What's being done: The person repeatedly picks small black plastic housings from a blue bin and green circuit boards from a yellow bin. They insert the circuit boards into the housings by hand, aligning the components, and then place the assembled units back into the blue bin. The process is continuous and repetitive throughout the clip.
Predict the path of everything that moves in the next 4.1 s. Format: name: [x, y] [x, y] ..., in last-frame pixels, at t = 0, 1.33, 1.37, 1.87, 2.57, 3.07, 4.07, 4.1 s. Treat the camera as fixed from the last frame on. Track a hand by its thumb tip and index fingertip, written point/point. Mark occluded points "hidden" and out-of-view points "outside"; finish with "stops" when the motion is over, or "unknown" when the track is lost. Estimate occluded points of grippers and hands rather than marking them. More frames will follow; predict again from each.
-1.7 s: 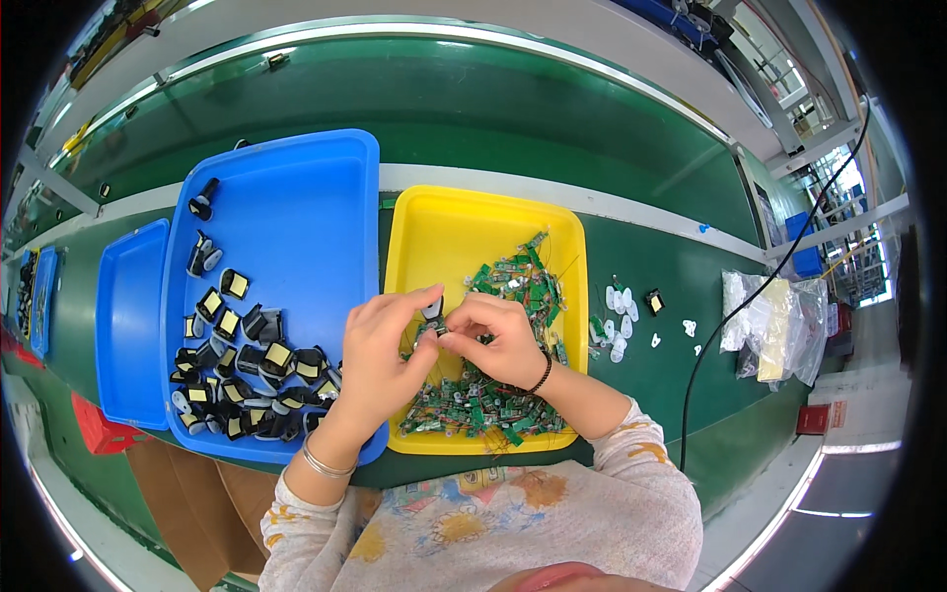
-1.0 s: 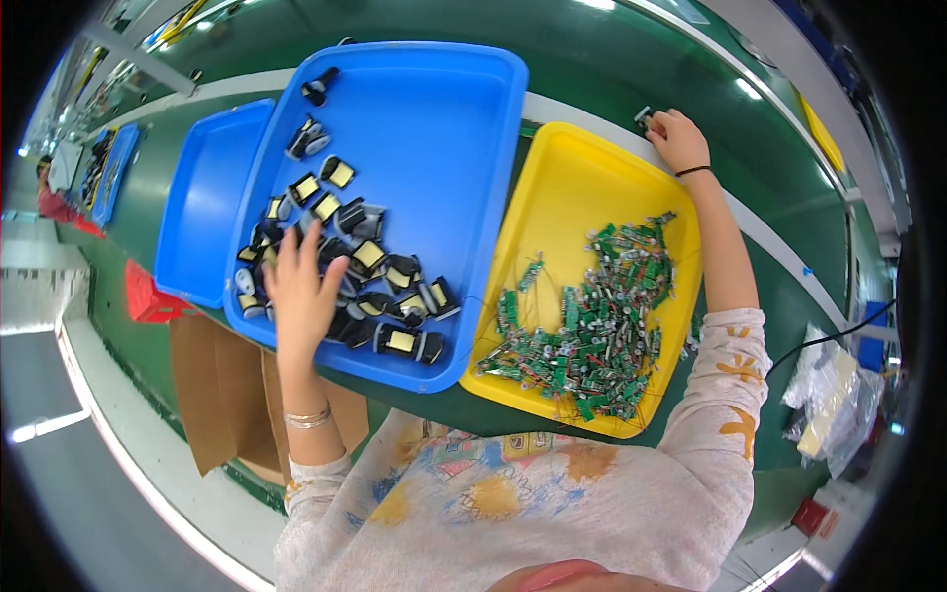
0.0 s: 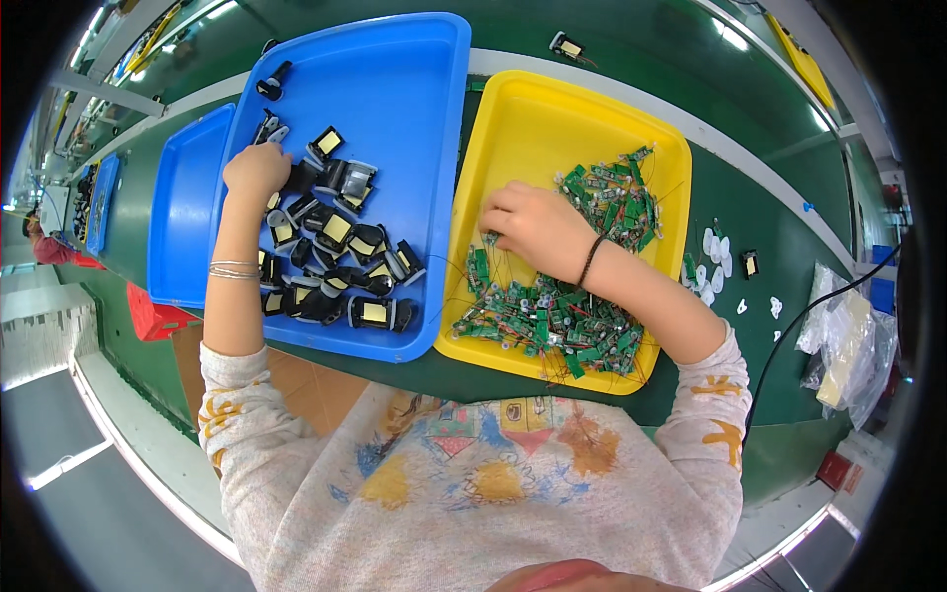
black plastic housing: [284, 157] [547, 167] [546, 167] [545, 184] [546, 192] [549, 196] [521, 183] [519, 182]
green circuit board with wires: [490, 237] [583, 170] [583, 173] [591, 197] [590, 196] [588, 198] [592, 185] [592, 185]
left hand: [285, 158]/[278, 161] [543, 206]/[546, 182] [540, 205]/[542, 181] [540, 224]/[536, 195] [552, 230]/[543, 198] [563, 245]/[555, 204] [529, 222]/[524, 182] [525, 220]/[519, 179]
right hand: [504, 241]/[499, 228] [594, 172]/[580, 158] [587, 178]/[578, 161] [574, 207]/[592, 182] [576, 204]/[594, 185] [569, 211]/[593, 188] [579, 191]/[593, 175] [582, 189]/[596, 173]

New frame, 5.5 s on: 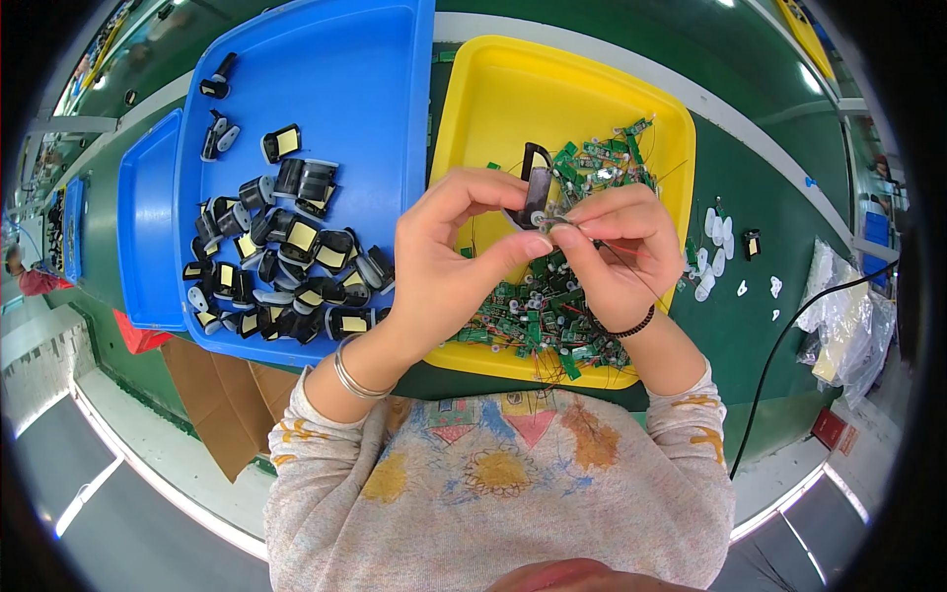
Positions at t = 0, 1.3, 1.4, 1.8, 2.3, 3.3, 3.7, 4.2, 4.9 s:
black plastic housing: [533, 189] [537, 203] [532, 195] [514, 184] [501, 199] [544, 190] [546, 189] [540, 189] [528, 194]
green circuit board with wires: [565, 226] [539, 248] [538, 238] [530, 226] [537, 202] [551, 204] [548, 209] [535, 215] [517, 225]
left hand: [541, 246]/[519, 202] [512, 236]/[512, 213] [513, 228]/[509, 205] [506, 215]/[501, 197] [514, 203]/[499, 169] [496, 211]/[483, 157] [515, 231]/[500, 169] [506, 232]/[497, 169] [491, 233]/[507, 174]
right hand: [553, 233]/[588, 229] [529, 259]/[546, 232] [530, 250]/[545, 218] [528, 235]/[534, 214] [544, 210]/[543, 188] [538, 215]/[537, 201] [542, 220]/[543, 203] [534, 223]/[532, 216] [519, 243]/[535, 232]

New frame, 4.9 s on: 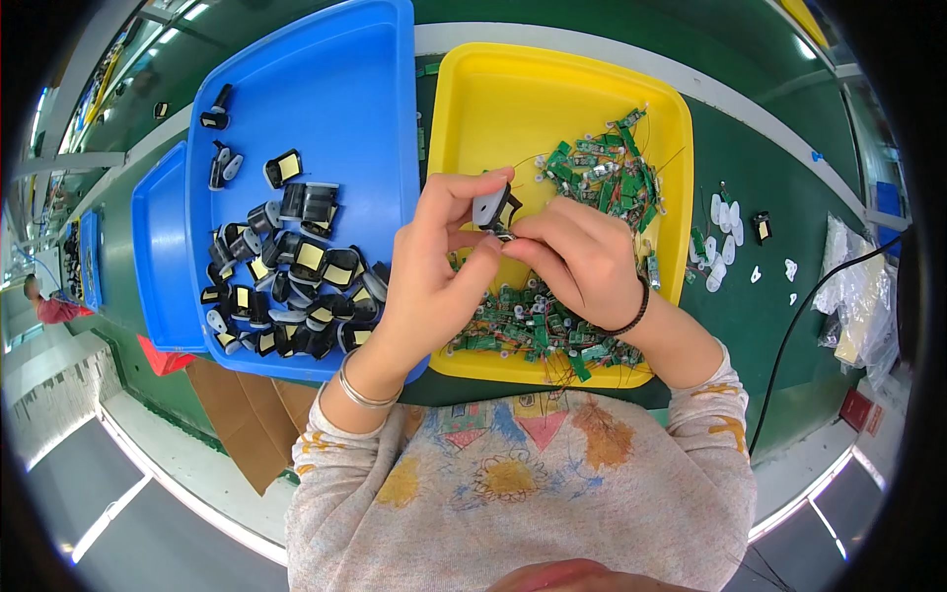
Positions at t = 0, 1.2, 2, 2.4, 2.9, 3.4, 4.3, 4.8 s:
black plastic housing: [496, 207] [483, 122] [515, 9] [515, 9] hidden hidden hidden hidden
green circuit board with wires: [505, 234] [515, 134] [553, 12] [553, 12] hidden hidden hidden hidden
black plastic housing: [283, 167] [283, 167] [304, 132] [507, 176] [501, 182] [503, 193] [506, 214] [461, 200]
green circuit board with wires: hidden [478, 190] [490, 186] [525, 202] [559, 238] [555, 253] [544, 263] [509, 209]
left hand: [486, 242]/[496, 182] [421, 163]/[377, 101] [312, 141]/[298, 136] [506, 235]/[500, 190] [503, 235]/[488, 195] [489, 238]/[483, 202] [483, 257]/[485, 226] [456, 206]/[448, 153]
right hand: [515, 250]/[530, 237] [537, 152]/[538, 138] [506, 184]/[487, 172] [524, 217]/[527, 193] [530, 225]/[548, 221] [520, 239]/[531, 232] [507, 259]/[517, 245] [522, 226]/[517, 204]

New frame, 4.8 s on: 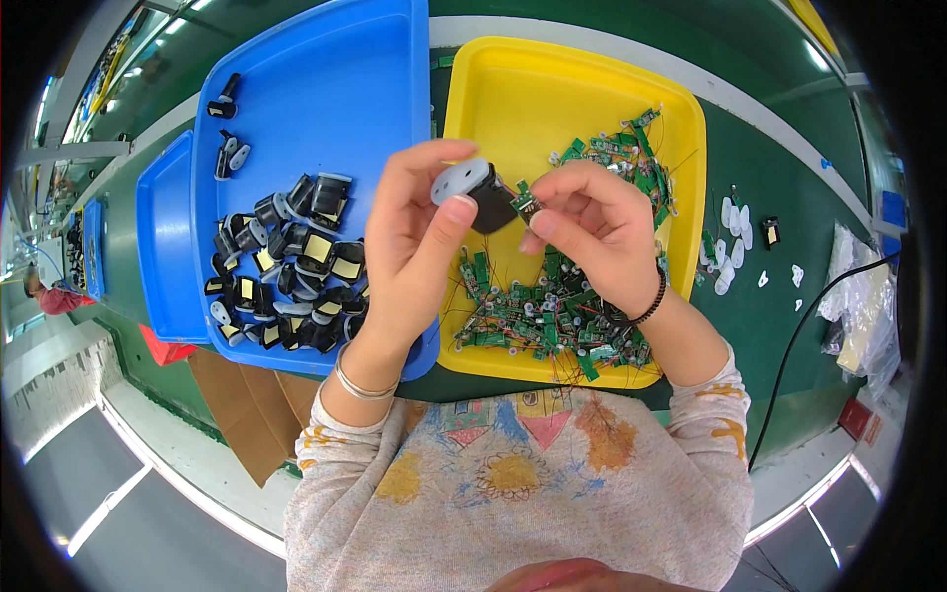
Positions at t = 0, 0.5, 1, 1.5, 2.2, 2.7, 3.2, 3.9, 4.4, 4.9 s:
black plastic housing: [476, 194] [500, 202] [501, 202] [503, 210] [507, 200] [493, 206] [470, 212] outside outside outside
green circuit board with wires: [527, 204] [532, 199] [530, 206] [529, 218] [517, 225] [514, 233] [516, 224] [528, 36] outside outside
black plastic housing: hidden hidden hidden hidden hidden hidden hidden [329, 197] [308, 160] [397, 173]
left hand: [472, 200]/[464, 146] [498, 201]/[509, 157] [508, 208]/[511, 153] [513, 224]/[509, 160] [500, 235]/[514, 151] [484, 239]/[511, 161] [480, 232]/[469, 156] [320, 232]/[310, 186] [314, 166]/[297, 140] [384, 165]/[367, 161]
right hand: [537, 222]/[533, 200] [546, 205]/[540, 189] [540, 216]/[540, 198] [535, 225]/[526, 221] [529, 238]/[537, 227] [522, 253]/[532, 235] [485, 254]/[492, 234] [563, 8]/[567, 3] [586, 106]/[598, 79] [637, 187]/[664, 181]

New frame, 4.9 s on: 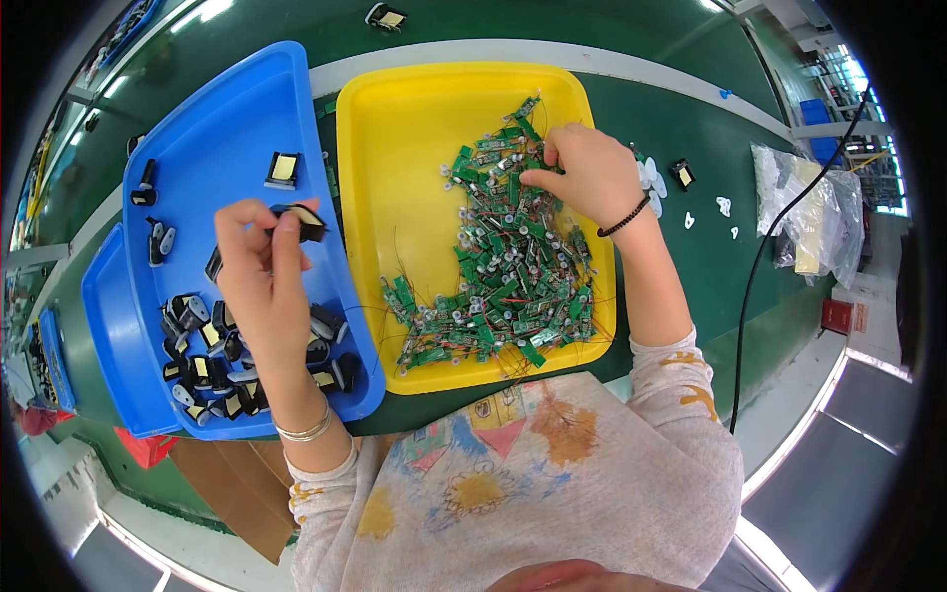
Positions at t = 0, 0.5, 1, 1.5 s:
black plastic housing: [299, 222] [372, 198] [417, 205] [422, 206]
green circuit board with wires: [545, 167] [490, 161] [453, 176] [450, 227]
left hand: [286, 217]/[270, 217] [364, 223]/[375, 191] [427, 245]/[410, 220] [414, 244]/[409, 209]
right hand: [535, 174]/[559, 160] [502, 167]/[481, 143] [465, 190]/[434, 203] [450, 227]/[432, 238]

